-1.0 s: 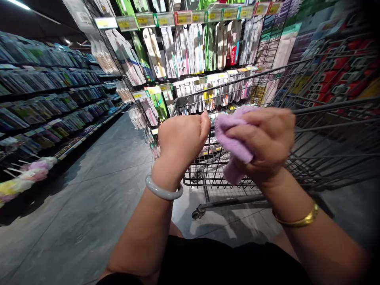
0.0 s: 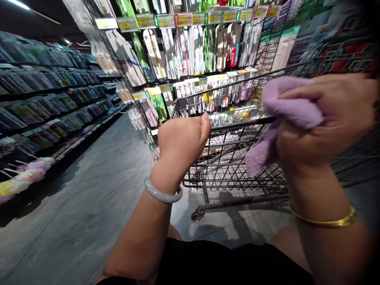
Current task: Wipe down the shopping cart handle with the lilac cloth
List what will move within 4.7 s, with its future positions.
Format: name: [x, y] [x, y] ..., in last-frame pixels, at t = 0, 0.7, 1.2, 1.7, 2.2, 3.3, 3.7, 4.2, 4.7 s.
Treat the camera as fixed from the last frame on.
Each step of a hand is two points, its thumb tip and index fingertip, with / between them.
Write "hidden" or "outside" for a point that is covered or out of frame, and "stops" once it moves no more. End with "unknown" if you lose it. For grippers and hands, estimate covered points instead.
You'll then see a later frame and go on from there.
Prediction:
lilac cloth: [282, 115] [236, 134] [278, 117] [253, 123] [241, 129] [204, 166] [218, 160] [213, 162] [215, 152]
dark wire shopping cart: [260, 139] [258, 139] [256, 138] [247, 134] [244, 134] [251, 138] [250, 138] stops
left hand: [209, 115]/[198, 136] [190, 121]/[181, 145] [219, 115]/[201, 140] [219, 119]/[200, 140] [210, 117]/[198, 137] [207, 115]/[196, 137] stops
right hand: [279, 108]/[281, 100] [228, 130]/[232, 121] [268, 112]/[271, 102] [245, 123]/[249, 107] [229, 131]/[231, 119] [202, 170]/[204, 169] [212, 165]/[212, 161] [208, 165]/[209, 163] [211, 154]/[212, 147]

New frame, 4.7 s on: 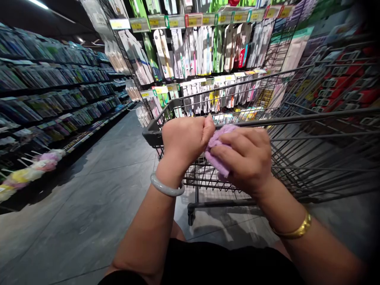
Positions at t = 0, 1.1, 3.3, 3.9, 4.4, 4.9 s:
lilac cloth: [219, 150] [266, 136] [277, 134] [263, 138] [280, 127] hidden
right hand: [215, 153]/[217, 146] [252, 137]/[258, 127] [257, 135]/[263, 125] [251, 139]/[262, 121] [267, 122]/[279, 106] unknown

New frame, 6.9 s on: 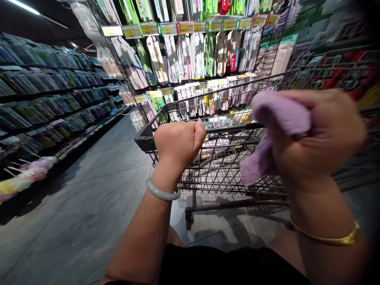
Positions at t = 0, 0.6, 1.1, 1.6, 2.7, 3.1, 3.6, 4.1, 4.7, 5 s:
lilac cloth: [273, 127] [247, 138] [261, 132] [260, 135] [294, 118] [318, 111] [338, 107] [325, 115] [307, 125] [254, 133]
dark wire shopping cart: [243, 143] [243, 143] [242, 144] [244, 145] [249, 143] [256, 141] [256, 141] [254, 146] [246, 149] [242, 147]
left hand: [200, 121]/[192, 140] [201, 121]/[193, 140] [200, 121]/[192, 140] [200, 121]/[193, 140] [198, 122]/[189, 142] [216, 120]/[209, 135] [255, 124]/[234, 136] [233, 130]/[210, 146] [217, 132]/[198, 150] [198, 130]/[186, 146]
right hand: [255, 128]/[258, 106] [240, 132]/[246, 113] [250, 128]/[257, 106] [246, 136]/[255, 114] [287, 117]/[301, 88] [309, 104]/[324, 81] [332, 100]/[356, 75] unknown

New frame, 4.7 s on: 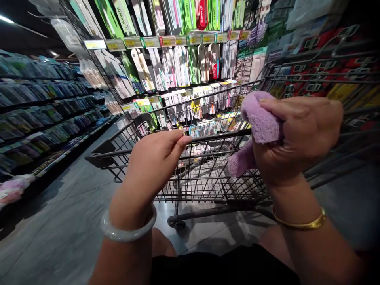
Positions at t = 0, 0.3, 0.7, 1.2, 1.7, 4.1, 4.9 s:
lilac cloth: [258, 128] [219, 137] [201, 143] [208, 138] [222, 136] [273, 123] [216, 151]
dark wire shopping cart: [218, 150] [217, 149] [215, 148] [211, 147] [212, 146] [215, 144] [217, 142]
left hand: [192, 138]/[178, 155] [176, 137]/[168, 152] [186, 132]/[182, 144] [192, 132]/[176, 146] [201, 131]/[182, 145] [203, 129]/[183, 145] [193, 128]/[184, 136]
right hand: [257, 121]/[262, 102] [220, 142]/[220, 124] [199, 144]/[196, 129] [206, 144]/[205, 127] [216, 140]/[220, 118] [267, 124]/[281, 102] [217, 153]/[214, 144]

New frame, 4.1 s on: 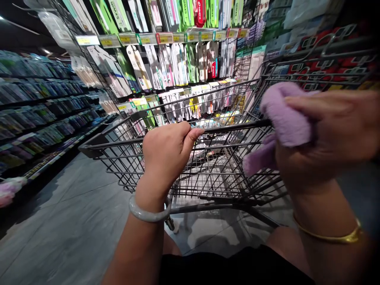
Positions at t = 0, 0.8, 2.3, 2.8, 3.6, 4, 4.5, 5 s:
lilac cloth: [280, 123] [218, 153] [198, 167] [204, 167] [222, 155] [243, 149] [250, 146] [251, 146]
left hand: [204, 129]/[182, 146] [193, 128]/[183, 137] [193, 128]/[182, 137] [191, 128]/[181, 138] [190, 128]/[181, 137] [190, 128]/[180, 137] [188, 128]/[179, 137] [200, 126]/[201, 112]
right hand: [273, 124]/[290, 100] [219, 155]/[216, 146] [198, 171]/[193, 167] [203, 169]/[198, 163] [220, 155]/[219, 145] [238, 148]/[241, 134] [248, 141]/[250, 129] [246, 142]/[249, 129]

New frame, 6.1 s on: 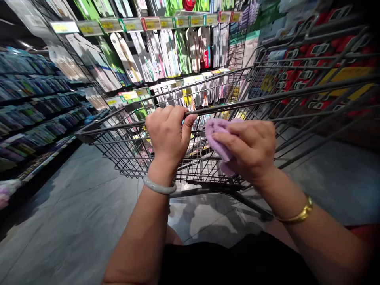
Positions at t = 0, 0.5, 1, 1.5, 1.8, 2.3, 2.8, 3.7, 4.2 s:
lilac cloth: [220, 144] [235, 137] [231, 139] [242, 135] [282, 117] [263, 128] [246, 136] [212, 159] [203, 167]
right hand: [220, 143]/[216, 135] [237, 131]/[237, 121] [233, 136]/[233, 125] [245, 130]/[248, 119] [269, 115]/[282, 99] unknown

